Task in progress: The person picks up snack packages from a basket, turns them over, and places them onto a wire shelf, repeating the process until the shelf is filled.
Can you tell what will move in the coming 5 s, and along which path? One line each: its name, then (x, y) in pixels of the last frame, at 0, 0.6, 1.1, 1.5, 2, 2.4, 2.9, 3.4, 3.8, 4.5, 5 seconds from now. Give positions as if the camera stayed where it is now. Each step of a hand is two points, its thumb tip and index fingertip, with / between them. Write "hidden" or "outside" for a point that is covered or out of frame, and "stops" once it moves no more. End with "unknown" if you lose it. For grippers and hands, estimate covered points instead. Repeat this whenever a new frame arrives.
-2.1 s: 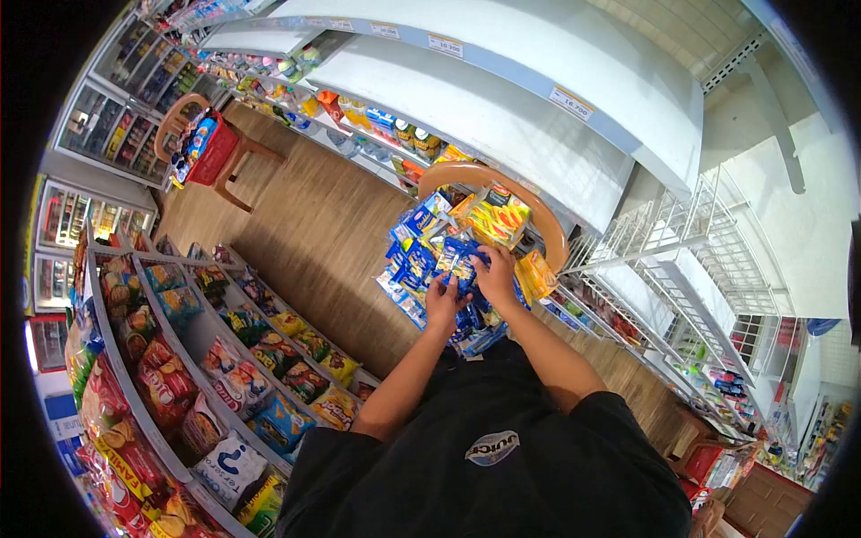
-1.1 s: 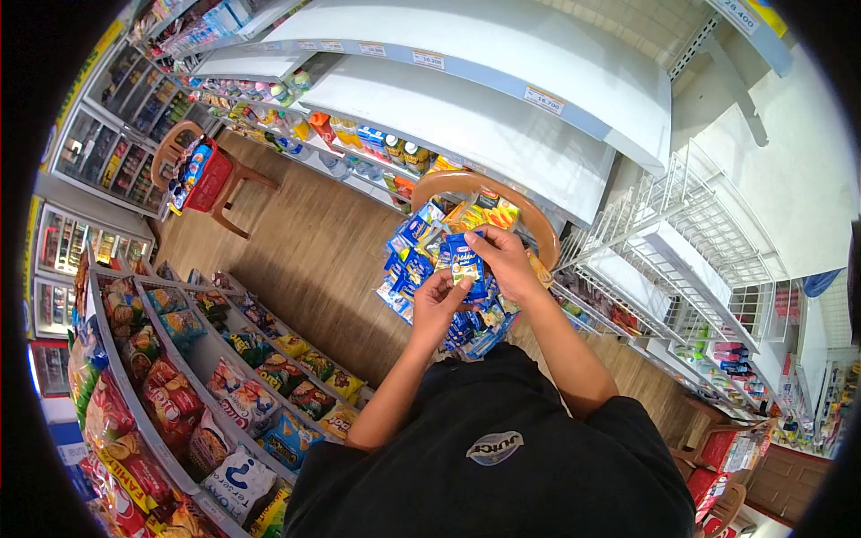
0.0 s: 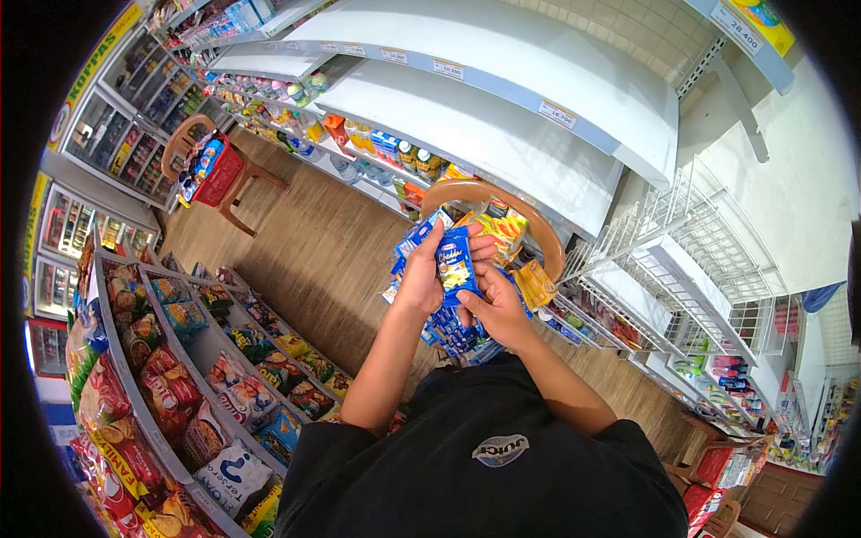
blue Kraft Cheddar packet: (455, 264) (458, 267) (487, 273) (574, 272) (708, 278) (712, 259) (656, 270) (651, 269) stops
left hand: (436, 217)/(479, 224) (434, 218)/(480, 226) (462, 237)/(479, 240) (558, 242)/(568, 233) (727, 268)/(735, 241) (709, 249)/(719, 244) (659, 250)/(659, 250) (647, 250)/(653, 247) (670, 247)/(674, 248) (427, 337)/(429, 338) (440, 257)/(440, 244)
right hand: (459, 290)/(458, 270) (461, 294)/(460, 273) (507, 296)/(503, 276) (610, 292)/(597, 271) (733, 307)/(730, 283) (739, 273)/(738, 260) (689, 284)/(686, 273) (683, 287)/(674, 272) (688, 280)/(678, 267) (520, 335)/(515, 332) (454, 287)/(452, 289)

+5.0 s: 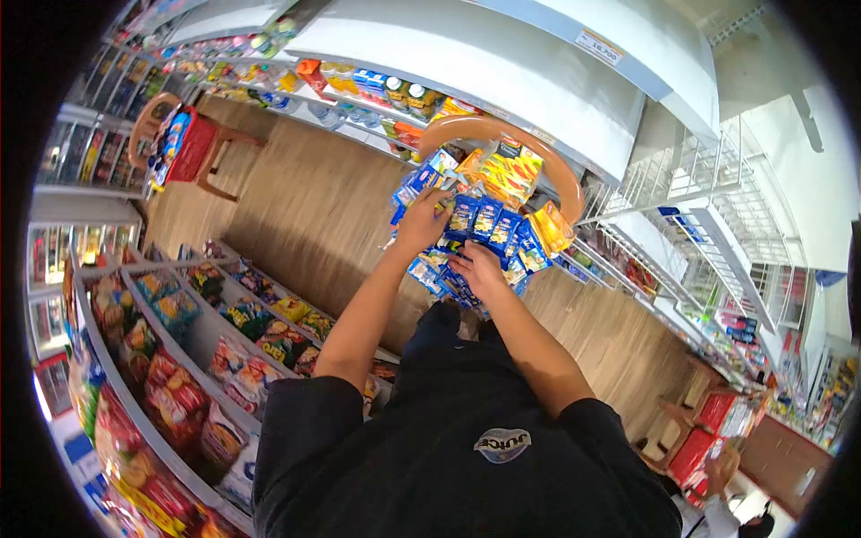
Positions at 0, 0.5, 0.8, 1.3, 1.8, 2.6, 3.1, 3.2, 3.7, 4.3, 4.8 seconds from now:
blue Kraft Cheddar packet: hidden (463, 218) (464, 218) (479, 237) (512, 288) (518, 338) (562, 305) (591, 302) (768, 304) (720, 230) (694, 227)
left hand: (450, 207)/(448, 192) (466, 204)/(474, 189) (467, 203)/(472, 192) (462, 225)/(468, 217) (478, 300)/(495, 275) (487, 355)/(490, 325) (530, 303)/(528, 283) (564, 290)/(561, 265) (774, 300)/(792, 274) (715, 207)/(714, 206) (704, 204)/(698, 206)
right hand: (467, 238)/(464, 240) (466, 234)/(464, 234) (467, 234)/(466, 234) (503, 223)/(497, 222) (518, 256)/(504, 263) (528, 306)/(515, 306) (587, 297)/(581, 274) (618, 296)/(615, 274) (770, 312)/(776, 307) (730, 238)/(733, 228) (711, 233)/(705, 217)

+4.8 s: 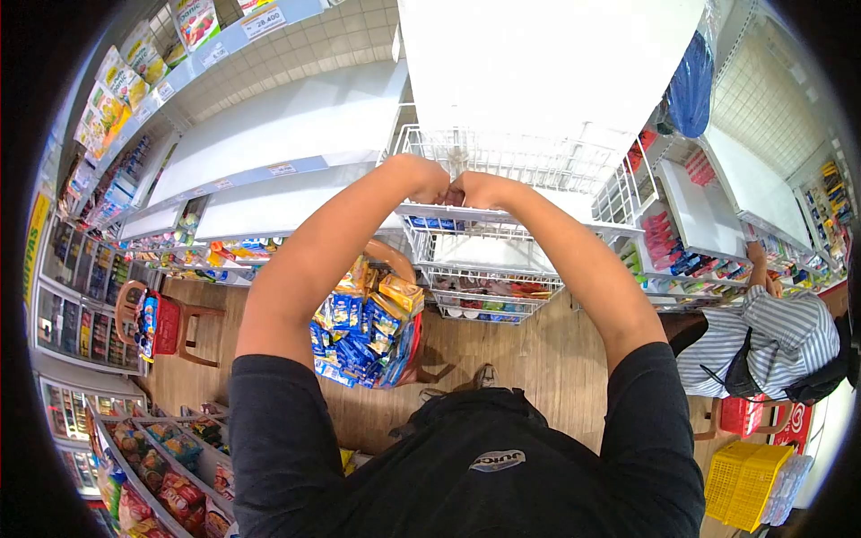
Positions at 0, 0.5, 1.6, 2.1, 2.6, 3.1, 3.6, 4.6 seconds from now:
blue Kraft Cheddar packet: hidden hidden hidden (305, 338) (291, 347) (279, 385) (281, 388) (302, 292)
left hand: (419, 198)/(427, 202) (423, 199)/(431, 195) (325, 391)/(330, 390) (314, 344)/(314, 351) (293, 357)/(295, 353) (276, 388)/(274, 389) (255, 395)/(262, 379) (287, 278)/(291, 255)
right hand: (460, 211)/(450, 203) (462, 214)/(452, 203) (314, 328)/(309, 323) (307, 327)/(300, 327) (293, 345)/(277, 347) (282, 378)/(278, 377) (291, 387)/(274, 383) (328, 295)/(327, 275)

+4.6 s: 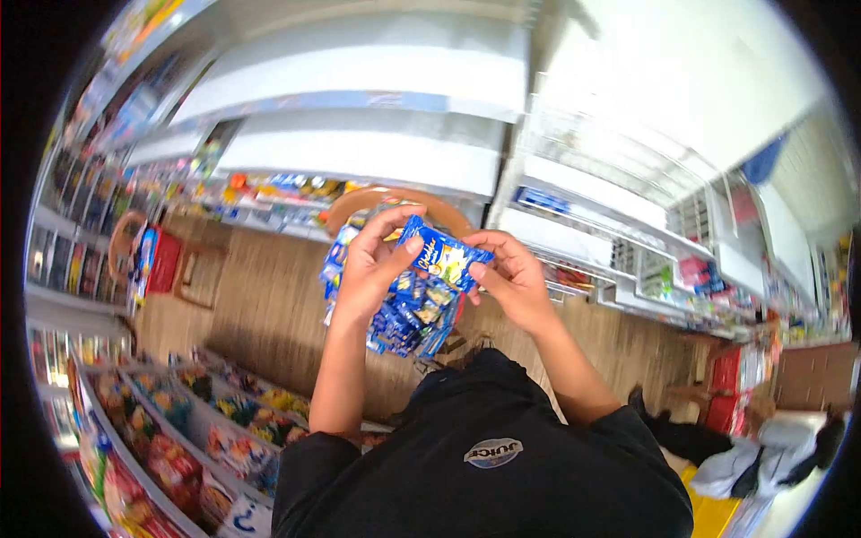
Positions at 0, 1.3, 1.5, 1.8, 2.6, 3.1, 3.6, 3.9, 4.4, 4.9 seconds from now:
blue Kraft Cheddar packet: (443, 256) (558, 203) (558, 203) hidden hidden hidden hidden hidden hidden hidden
blue Kraft Cheddar packet: hidden hidden hidden hidden (399, 273) (393, 276) (390, 279) (388, 321) (383, 339) (376, 341)
left hand: (416, 233)/(418, 204) (551, 158)/(563, 164) (584, 153)/(606, 150) (462, 271)/(463, 257) (379, 303)/(377, 304) (383, 287)/(379, 289) (381, 292)/(381, 291) (351, 311)/(360, 299) (336, 332)/(350, 317) (329, 341)/(346, 326)
right hand: (473, 263)/(467, 238) (598, 196)/(573, 169) (612, 162)/(597, 135) (563, 233)/(554, 222) (391, 273)/(389, 252) (385, 275)/(382, 249) (379, 279)/(380, 274) (382, 321)/(375, 315) (385, 348)/(367, 331) (382, 351)/(365, 334)

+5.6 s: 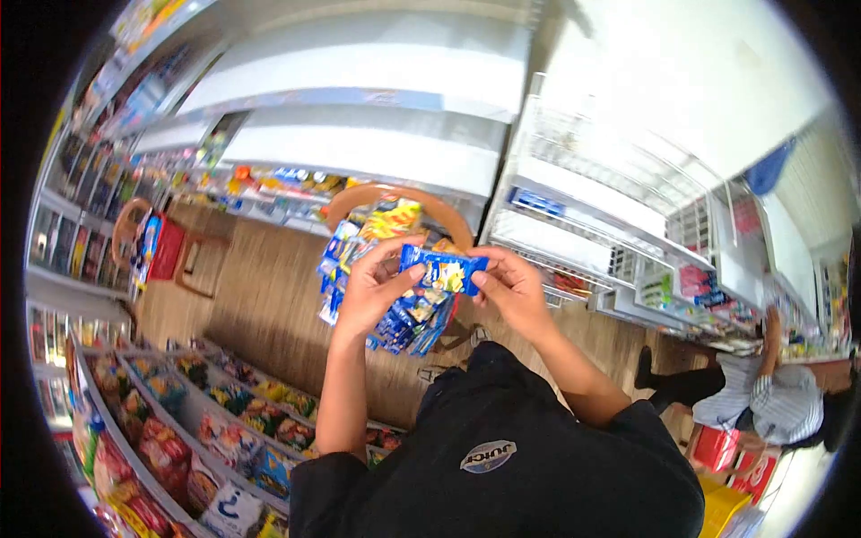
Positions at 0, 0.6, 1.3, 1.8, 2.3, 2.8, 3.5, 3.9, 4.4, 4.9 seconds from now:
blue Kraft Cheddar packet: (443, 270) (580, 158) (531, 184) stops
blue Kraft Cheddar packet: hidden hidden hidden hidden hidden (388, 281) (390, 283) (386, 283) (354, 292) (343, 333)
left hand: (421, 268)/(419, 236) (586, 149)/(599, 142) (523, 162)/(537, 170) (548, 154)/(565, 157) (472, 213)/(473, 197) (385, 374)/(389, 369) (396, 295)/(378, 292) (393, 296)/(380, 292) (358, 293)/(363, 302) (329, 324)/(337, 311)
right hand: (476, 273)/(468, 251) (630, 171)/(634, 168) (578, 193)/(568, 186) (592, 191)/(567, 172) (612, 184)/(601, 159) (438, 307)/(434, 305) (398, 265)/(407, 265) (393, 268)/(397, 269) (359, 280)/(361, 279) (366, 339)/(365, 341)

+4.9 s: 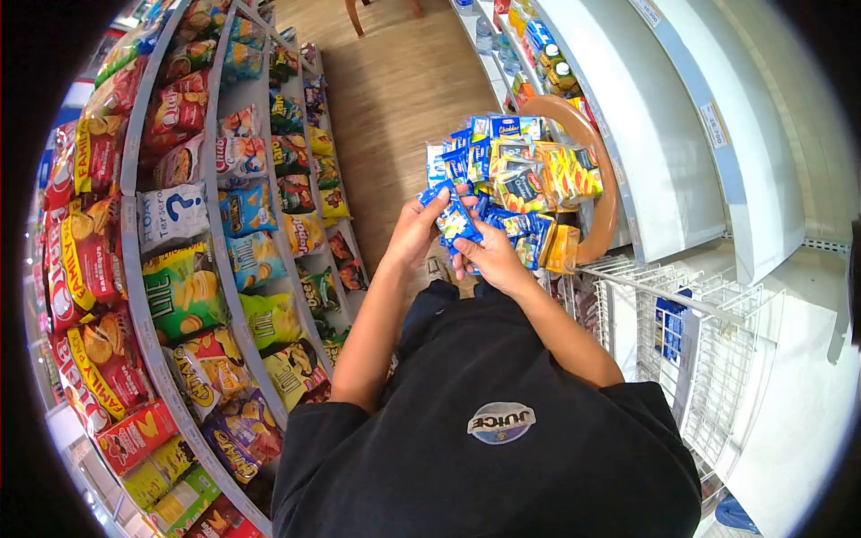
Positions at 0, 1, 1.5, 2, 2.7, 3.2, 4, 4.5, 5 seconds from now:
blue Kraft Cheddar packet: (452, 219) (467, 219) (650, 393) (718, 361) (691, 321) (691, 320) (720, 406) hidden hidden
left hand: (445, 188)/(463, 185) (454, 175)/(490, 191) (660, 371)/(675, 360) (722, 351)/(731, 352) (706, 315)/(706, 322) (710, 324)/(706, 324) (650, 354)/(660, 362) (466, 256)/(470, 252) (505, 225)/(505, 209)
right hand: (455, 237)/(451, 235) (464, 248)/(462, 242) (635, 416)/(655, 409) (717, 380)/(725, 377) (696, 368)/(706, 337) (699, 360)/(701, 341) (676, 435)/(679, 424) (532, 267)/(530, 260) (522, 237)/(521, 235)

